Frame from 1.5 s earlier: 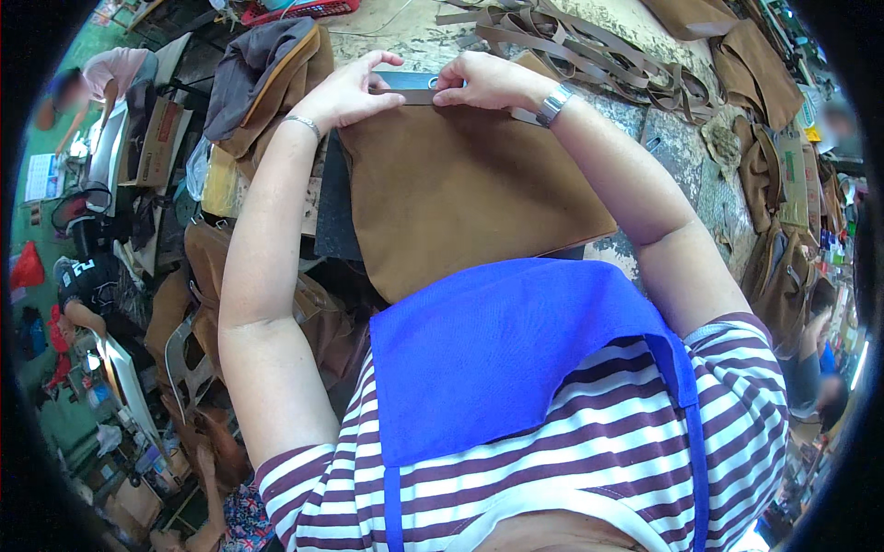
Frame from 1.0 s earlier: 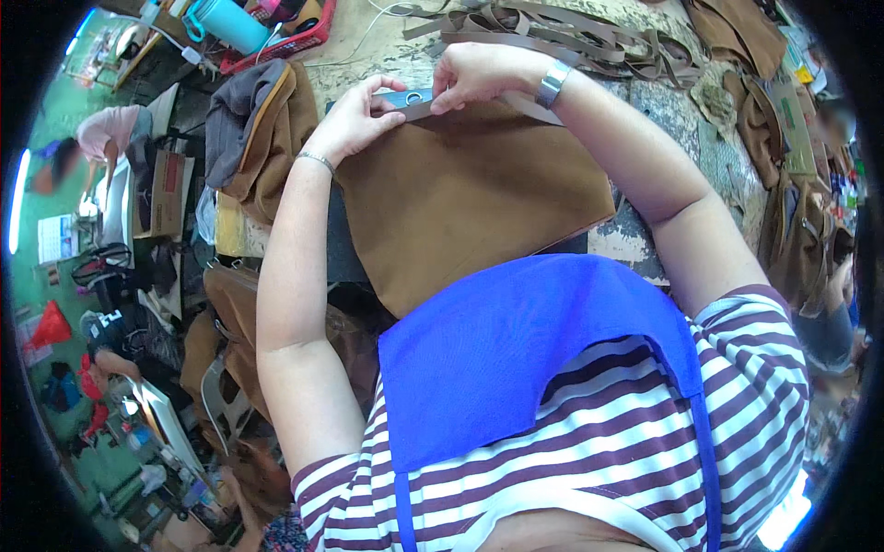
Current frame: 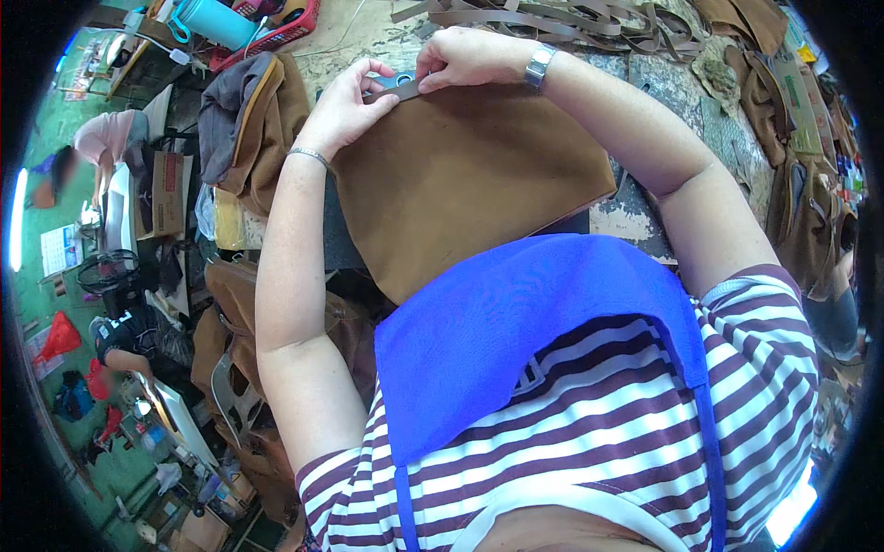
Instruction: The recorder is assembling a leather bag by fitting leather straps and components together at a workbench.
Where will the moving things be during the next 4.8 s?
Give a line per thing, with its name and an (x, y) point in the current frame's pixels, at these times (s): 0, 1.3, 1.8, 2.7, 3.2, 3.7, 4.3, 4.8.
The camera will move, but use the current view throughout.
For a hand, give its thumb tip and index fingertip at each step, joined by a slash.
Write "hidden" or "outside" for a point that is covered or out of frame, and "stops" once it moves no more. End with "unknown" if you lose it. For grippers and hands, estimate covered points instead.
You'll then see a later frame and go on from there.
brown leather trim strip: (406, 91) (400, 94) (386, 95) (392, 91) (398, 91) (407, 86) stops
left hand: (395, 98)/(390, 74) (380, 103)/(382, 71) (377, 102)/(380, 77) (379, 99)/(374, 76) (392, 97)/(384, 70) stops
right hand: (424, 87)/(426, 76) (420, 93)/(419, 74) (396, 98)/(418, 92) (404, 93)/(407, 85) (405, 92)/(408, 87) (428, 76)/(422, 66) stops

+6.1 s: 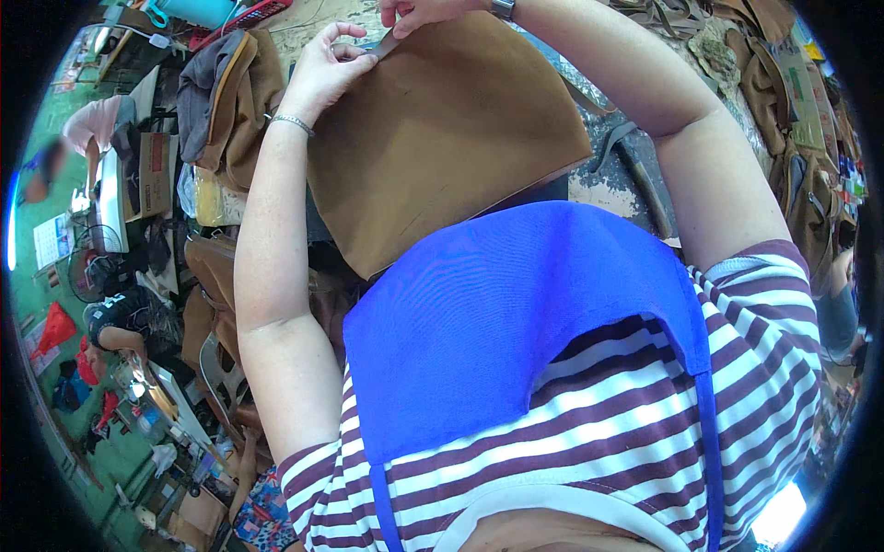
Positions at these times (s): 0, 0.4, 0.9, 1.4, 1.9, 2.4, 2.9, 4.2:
brown leather bag: (439, 132) (441, 133) (444, 130) (449, 119) (447, 126) (447, 124) (429, 128) (330, 125)
brown leather trim strip: (385, 46) (386, 47) (393, 45) (397, 36) (398, 38) (398, 32) (376, 56) outside
left hand: (374, 57)/(364, 34) (375, 58)/(364, 37) (391, 53)/(382, 24) (388, 56)/(380, 30) (387, 56)/(382, 34) (397, 48)/(390, 52) (344, 246)/(318, 226) (575, 12)/outside
right hand: (404, 30)/(398, 23) (403, 35)/(403, 27) (405, 42)/(410, 35) (415, 12)/(410, 5) (420, 21)/(414, 12) (411, 29)/(406, 19) (529, 73)/(532, 23) outside

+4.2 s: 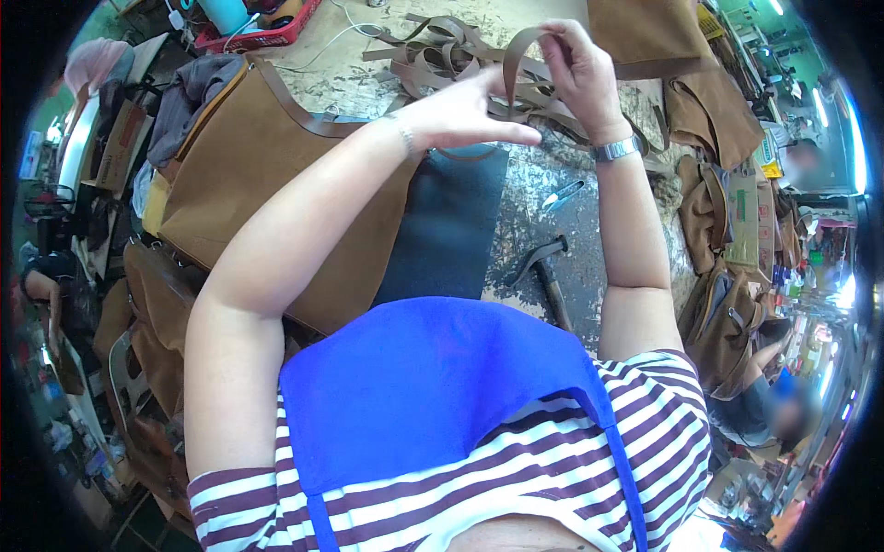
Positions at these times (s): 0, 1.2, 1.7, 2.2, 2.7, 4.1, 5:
brown leather bag: (283, 186) (316, 203) (316, 207) (318, 210) (316, 206) (320, 197) (287, 216)
brown leather trim strip: (514, 55) (394, 120) (371, 119) (376, 120) (377, 122) (392, 124) (307, 165)
left hand: (532, 137)/(526, 88) (383, 129)/(398, 106) (359, 126)/(372, 105) (361, 125)/(375, 104) (360, 125)/(367, 110) (385, 123)/(390, 106) (303, 194)/(295, 155)
right hand: (543, 39)/(543, 27) (414, 122)/(411, 114) (388, 126)/(395, 120) (395, 120)/(402, 120) (394, 125)/(400, 129) (407, 129)/(406, 133) (330, 180)/(336, 167)

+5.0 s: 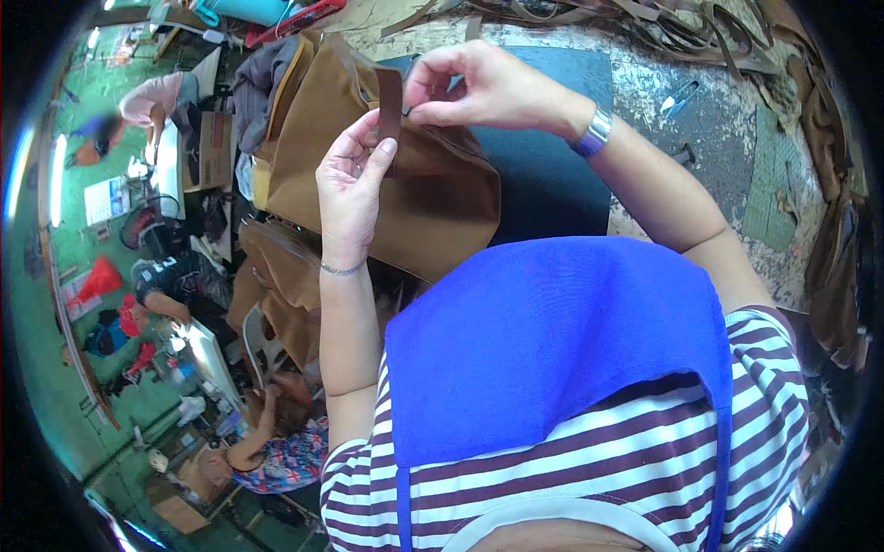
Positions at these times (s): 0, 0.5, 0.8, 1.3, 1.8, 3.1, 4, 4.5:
brown leather bag: (387, 166) (381, 175) (380, 170) (386, 167) (387, 166) (381, 154) (355, 167) (367, 166)
brown leather trim strip: (389, 113) (393, 141) (396, 124) (397, 120) (397, 119) (416, 120) (426, 119) (412, 125)
small thread snips: (680, 98) (680, 98) (680, 98) (680, 98) (680, 98) (678, 102) (452, 143) (448, 140)
left hand: (396, 141)/(378, 106) (400, 158)/(389, 134) (402, 151)/(381, 118) (402, 150)/(388, 120) (397, 146)/(397, 131) (416, 151)/(418, 142) (424, 148)/(432, 140) (413, 152)/(420, 147)
right hand: (416, 121)/(421, 107) (403, 141)/(406, 119) (395, 120)/(418, 115) (397, 115)/(417, 111) (396, 120)/(418, 117) (691, 111)/(680, 82) (451, 141)/(460, 163) (458, 144)/(472, 160)

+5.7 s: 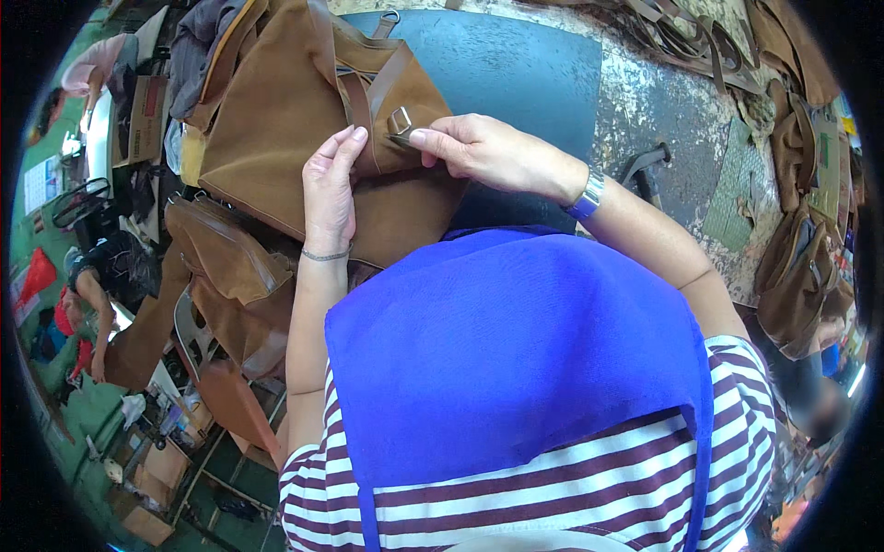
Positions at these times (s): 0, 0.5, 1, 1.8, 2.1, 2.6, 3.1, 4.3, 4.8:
brown leather bag: (320, 127) (320, 128) (324, 133) (324, 127) (326, 129) (327, 129) (328, 120) (345, 173) (430, 29)
brown leather trim strip: (358, 108) (355, 113) (372, 112) (400, 111) (408, 109) (414, 113) (409, 106) outside hidden
small thread snips: (405, 139) (403, 138) (406, 140) (408, 133) (413, 131) (418, 133) (466, 125) (512, 14) outside
left hand: (359, 133)/(364, 124) (358, 138)/(363, 132) (372, 139)/(374, 131) (393, 137)/(395, 128) (400, 137)/(401, 129) (403, 139)/(406, 131) (406, 120)/(406, 114) (387, 34)/(387, 18) unknown
right hand: (412, 132)/(430, 162) (413, 134)/(432, 179) (417, 132)/(449, 137) (416, 140)/(451, 136) (424, 135)/(453, 139) (428, 136)/(455, 139) (458, 94)/(459, 118) (516, 18)/(517, 0) (550, 10)/outside

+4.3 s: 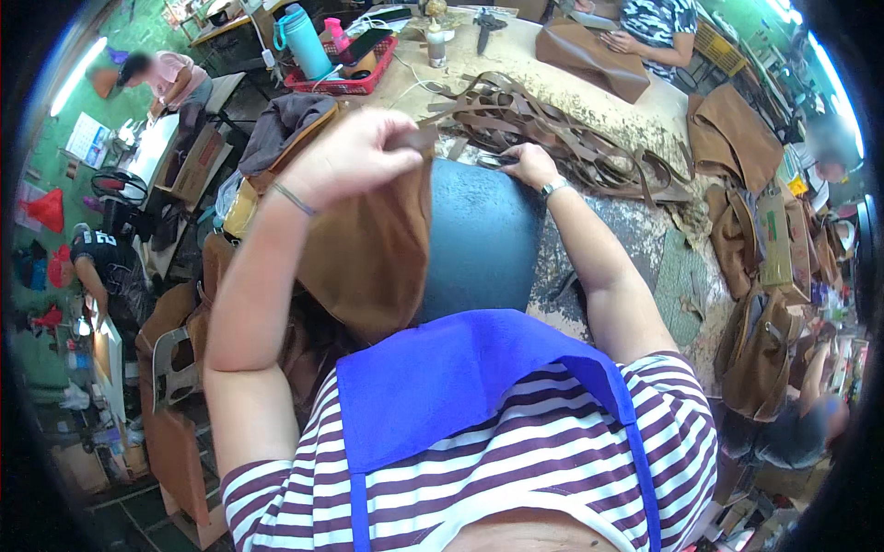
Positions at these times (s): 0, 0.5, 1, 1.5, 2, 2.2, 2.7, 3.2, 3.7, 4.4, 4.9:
brown leather bag: (370, 235) (434, 154) (431, 193) (417, 199) (420, 202) (418, 207) stops
brown leather trim strip: (418, 139) (417, 44) (409, 127) (387, 126) (392, 131) (391, 147) (395, 149) (401, 143) (403, 151) (409, 152) (412, 148)
small thread snips: (496, 166) (518, 144) (566, 180) (629, 237) stops
left hand: (414, 158)/(415, 150) (353, 72)/(360, 48) (380, 163)/(385, 144) (365, 148)/(374, 123) (374, 150)/(377, 117) (375, 163)/(380, 132) (377, 155)/(384, 131) (382, 158)/(387, 130) (383, 157)/(389, 137) (388, 147)/(401, 138) (395, 152)/(404, 139)
right hand: (501, 171)/(504, 156) (523, 163)/(525, 152) (620, 203)/(635, 176) (403, 128)/(399, 115) (410, 142)/(401, 113) (410, 153)/(406, 134) (412, 160)/(409, 138) (419, 144)/(417, 131) (428, 162)/(426, 140) (417, 159)/(420, 113) (422, 157)/(424, 114)

